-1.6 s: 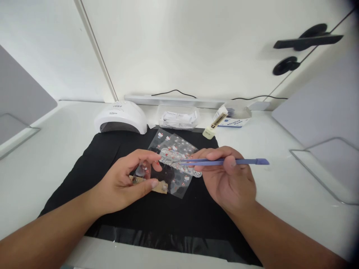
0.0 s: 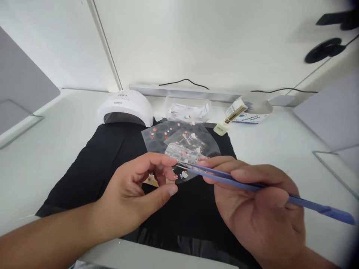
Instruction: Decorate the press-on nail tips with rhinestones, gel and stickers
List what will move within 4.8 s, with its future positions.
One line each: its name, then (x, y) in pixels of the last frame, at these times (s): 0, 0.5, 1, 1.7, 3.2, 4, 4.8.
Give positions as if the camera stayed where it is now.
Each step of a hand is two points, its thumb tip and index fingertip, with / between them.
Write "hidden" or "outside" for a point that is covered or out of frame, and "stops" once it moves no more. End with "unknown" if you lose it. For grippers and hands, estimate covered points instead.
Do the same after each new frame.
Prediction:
purple tweezers: (257, 188) (248, 197) (240, 200) (239, 200) (254, 201) (257, 202) (255, 198)
left hand: (174, 188)/(179, 164) (169, 184)/(177, 167) (166, 184)/(175, 164) (168, 181)/(178, 165) (161, 178)/(168, 164) (162, 185)/(171, 162) (163, 182)/(173, 166)
right hand: (276, 191)/(239, 179) (277, 203)/(234, 188) (252, 209)/(222, 198) (246, 207)/(218, 197) (267, 212)/(230, 202) (270, 219)/(229, 204) (269, 206)/(231, 198)

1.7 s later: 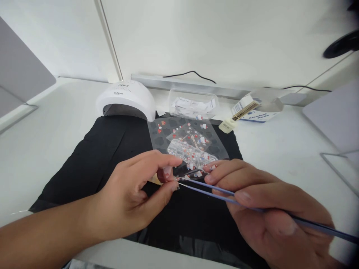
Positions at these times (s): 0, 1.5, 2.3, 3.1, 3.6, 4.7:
purple tweezers: (264, 208) (287, 212) (293, 213) (290, 208) (287, 211) hidden
clear nail sticker sheet: (183, 149) (188, 151) (189, 148) (185, 147) (185, 148) (191, 146)
left hand: (173, 181)/(186, 163) (166, 177)/(175, 161) (166, 184)/(178, 159) (167, 181)/(181, 164) (168, 178)/(181, 166) (168, 184)/(185, 173)
right hand: (271, 216)/(238, 203) (304, 226)/(256, 212) (308, 235)/(256, 214) (307, 219)/(258, 206) (319, 223)/(254, 211) unknown

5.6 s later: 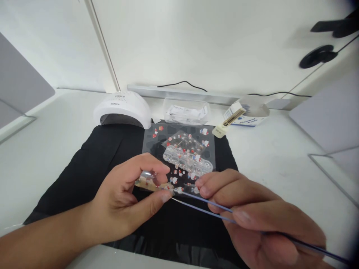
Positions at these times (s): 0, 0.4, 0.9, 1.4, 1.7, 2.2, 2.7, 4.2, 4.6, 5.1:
purple tweezers: (259, 224) (285, 198) (278, 168) (283, 159) (273, 143) (272, 148) (293, 181) (255, 190) (249, 204) (261, 222)
clear nail sticker sheet: (178, 155) (154, 141) (141, 158) (143, 153) (137, 154) stops
clear cartoon nail sticker sheet: (184, 144) (184, 144) (184, 144) (184, 144) (184, 144) (213, 146) (221, 157) hidden (186, 144) hidden
left hand: (162, 192)/(169, 176) (145, 154)/(143, 135) (138, 146)/(136, 124) (151, 151)/(151, 132) (166, 154)/(161, 132) (187, 156)/(178, 128) (171, 143)/(171, 122) (159, 170)/(165, 135) (170, 175)/(171, 144) (176, 185)/(171, 146)
right hand: (287, 258)/(236, 227) (313, 203)/(264, 189) (286, 158)/(260, 157) (279, 152)/(263, 142) (268, 140)/(254, 131) (266, 139)/(250, 131) (281, 174)/(267, 165) (270, 192)/(242, 182) (260, 215)/(231, 198) (265, 235)/(231, 212)

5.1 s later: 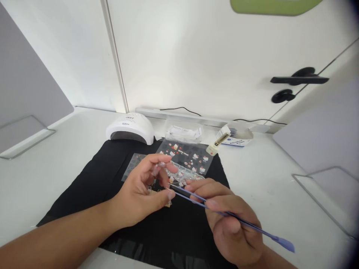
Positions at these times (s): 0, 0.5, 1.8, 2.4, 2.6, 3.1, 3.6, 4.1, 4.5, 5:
purple tweezers: (227, 214) (224, 217) (236, 208) (237, 208) (237, 207) (233, 206) (233, 207) (234, 210) (233, 210) (235, 212)
clear cartoon nail sticker sheet: (182, 164) (181, 164) (182, 174) (183, 174) (182, 172) (181, 170) (181, 172) stops
left hand: (174, 192)/(171, 160) (171, 187)/(173, 173) (174, 192)/(176, 175) (175, 188)/(177, 173) (174, 187)/(176, 176) (170, 184)/(176, 174) (169, 186)/(175, 181) (171, 188)/(177, 185) (171, 191)/(178, 189) (171, 191)/(179, 191)
right hand: (232, 224)/(208, 206) (227, 232)/(204, 212) (242, 211)/(216, 200) (241, 211)/(215, 200) (235, 209)/(215, 197) (230, 206)/(211, 194) (228, 207)/(210, 196) (230, 210)/(211, 201) (230, 211)/(209, 204) (231, 212)/(213, 205)

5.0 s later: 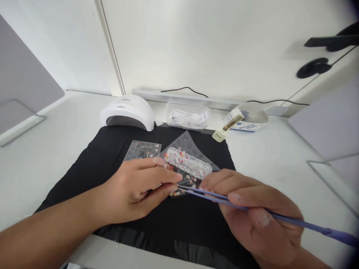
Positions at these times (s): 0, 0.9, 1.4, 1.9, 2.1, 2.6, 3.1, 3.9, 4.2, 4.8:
purple tweezers: (261, 211) (262, 217) (260, 214) (255, 210) (255, 210) (254, 206) (255, 206) (251, 196) (243, 183) (236, 179)
clear cartoon nail sticker sheet: (187, 163) (188, 162) (187, 163) (185, 164) (185, 164) (186, 165) (186, 164) (180, 161) (168, 148) (162, 158)
left hand: (173, 181)/(183, 182) (170, 179)/(184, 172) (172, 180)/(180, 172) (169, 182)/(178, 175) (169, 181)/(177, 175) (172, 184)/(179, 179) (172, 184)/(179, 179) (172, 181)/(181, 168) (163, 160)/(166, 146) (157, 153)/(161, 149)
right hand: (252, 209)/(230, 201) (252, 215)/(229, 204) (248, 212)/(228, 204) (246, 212)/(225, 202) (245, 209)/(224, 199) (251, 207)/(226, 202) (250, 204)/(225, 199) (244, 192)/(225, 187) (238, 174)/(223, 173) (224, 170)/(213, 171)

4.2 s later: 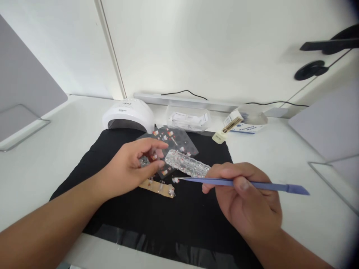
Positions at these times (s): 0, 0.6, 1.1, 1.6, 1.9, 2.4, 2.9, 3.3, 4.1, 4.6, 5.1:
purple tweezers: (241, 183) (235, 180) (229, 182) (231, 184) (229, 183) (231, 181) (233, 178) (234, 178) (235, 176) stops
clear cartoon nail sticker sheet: (168, 149) (162, 159) (166, 154) stops
left hand: (163, 161)/(167, 148) (157, 155)/(161, 151) (164, 180)/(167, 180) (163, 179)/(165, 182) (166, 178)/(165, 184) (165, 169)/(168, 174) (166, 171)/(170, 174) (166, 175)/(171, 175) (165, 176)/(172, 172) stops
right hand: (237, 174)/(221, 174) (223, 170)/(212, 172) (218, 175)/(206, 174) (220, 178)/(207, 177) (222, 179)/(207, 175) (230, 172)/(212, 175) (232, 169)/(215, 173) (235, 168)/(218, 172) (237, 167)/(221, 171) (237, 165)/(222, 170) (239, 163)/(224, 168)

